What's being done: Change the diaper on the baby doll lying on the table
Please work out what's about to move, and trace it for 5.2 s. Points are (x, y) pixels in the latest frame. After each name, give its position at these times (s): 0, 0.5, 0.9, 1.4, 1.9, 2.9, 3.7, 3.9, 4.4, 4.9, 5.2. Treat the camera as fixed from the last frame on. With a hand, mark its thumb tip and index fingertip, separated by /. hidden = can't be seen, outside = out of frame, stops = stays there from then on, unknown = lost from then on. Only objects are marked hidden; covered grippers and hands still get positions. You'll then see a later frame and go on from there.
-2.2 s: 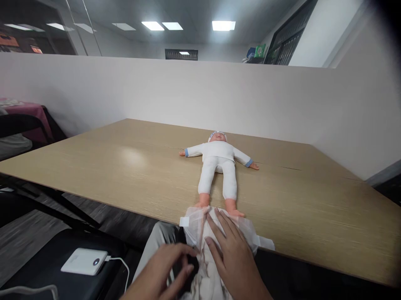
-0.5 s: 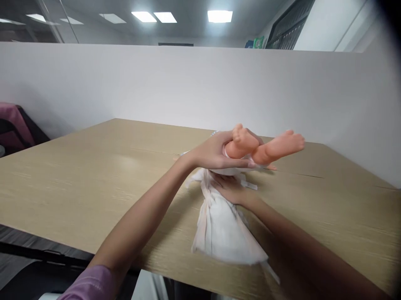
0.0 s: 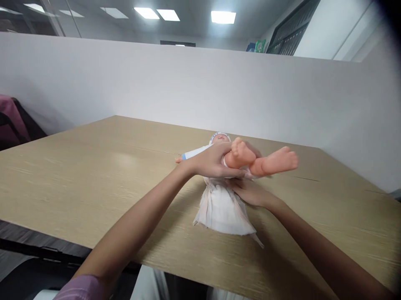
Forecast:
white disposable diaper: (222, 205) (223, 207) (223, 207) (223, 207) (223, 201) (221, 179) (221, 181) (225, 185) (222, 186) stops
left hand: (249, 177)/(256, 163) (218, 207)/(228, 194) (201, 213)/(216, 203) (196, 202)/(215, 204) (210, 214)/(215, 207) (216, 155)/(214, 161) (208, 156)/(214, 153) (241, 164)/(240, 163) (247, 184)/(242, 170) (247, 186)/(241, 171) (246, 185)/(243, 165)
right hand: (232, 175)/(230, 176) (248, 202)/(236, 197) (251, 205)/(236, 203) (247, 219)/(235, 198) (244, 225)/(231, 209) (236, 161)/(233, 166) (253, 187)/(250, 180) (251, 187)/(255, 187) (257, 181)/(260, 190) (253, 183)/(258, 187) (251, 187)/(259, 193)

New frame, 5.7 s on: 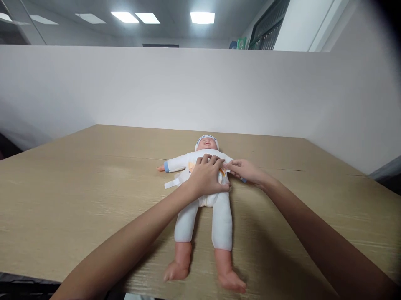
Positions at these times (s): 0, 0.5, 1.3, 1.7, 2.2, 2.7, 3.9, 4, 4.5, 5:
left hand: (230, 186)/(226, 165) (229, 186)/(226, 157) (175, 181)/(170, 181) (172, 176)/(163, 183) (171, 169)/(168, 177) (172, 170)/(166, 179) (195, 159)/(194, 169) (192, 160)/(193, 164) (192, 165)/(188, 170) (191, 164)/(191, 163)
right hand: (222, 166)/(232, 173) (228, 180)/(219, 172) (200, 173)/(199, 172) (187, 175)/(190, 173) (191, 165)/(193, 158) (189, 164)/(187, 161) (194, 168)/(199, 172) (195, 165)/(200, 171) (197, 164)/(205, 169) (200, 165)/(207, 171)

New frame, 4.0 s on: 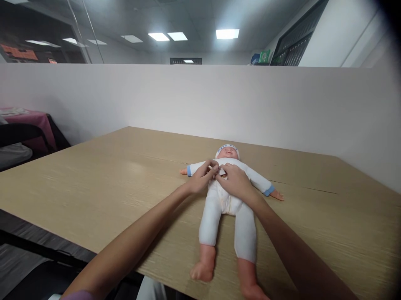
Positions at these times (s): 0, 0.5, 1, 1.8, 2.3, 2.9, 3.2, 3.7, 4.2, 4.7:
left hand: (219, 167)/(217, 171) (217, 172)/(212, 176) (216, 170)/(213, 169) (215, 171)/(214, 169) (223, 211)/(214, 207) (223, 209)/(218, 209) (223, 210)/(214, 209) (223, 202)/(210, 193) (226, 204)/(219, 204) (222, 195)/(219, 199)
right hand: (218, 172)/(223, 178) (221, 171)/(228, 177) (224, 173)/(231, 179) (237, 176)/(238, 173) (237, 216)/(241, 218) (235, 221)/(232, 215) (233, 222)/(232, 214) (238, 211)/(247, 205) (239, 210)/(241, 214) (240, 206)/(239, 210)

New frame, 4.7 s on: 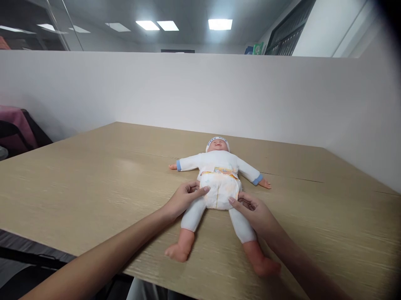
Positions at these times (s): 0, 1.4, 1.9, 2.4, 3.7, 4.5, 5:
left hand: (211, 188)/(208, 192) (210, 189)/(206, 194) (205, 186)/(198, 188) (237, 180)/(233, 171) (237, 186)/(233, 173) (237, 186)/(235, 168) (206, 160)/(206, 155)
right hand: (230, 198)/(229, 202) (231, 200)/(232, 201) (238, 192)/(244, 197) (235, 173)/(241, 180) (234, 169)/(235, 177) (244, 185)/(230, 178) (255, 179)/(242, 170)

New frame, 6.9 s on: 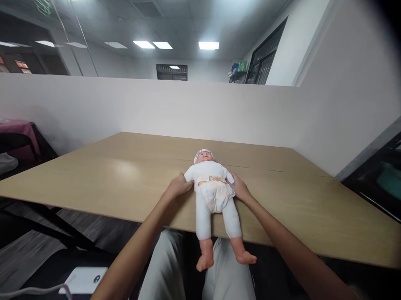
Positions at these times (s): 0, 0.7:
baby doll in white outfit: (209, 174) outside
white disposable diaper: (214, 194) outside
left hand: (193, 182)/(186, 181) outside
right hand: (226, 179)/(227, 178) outside

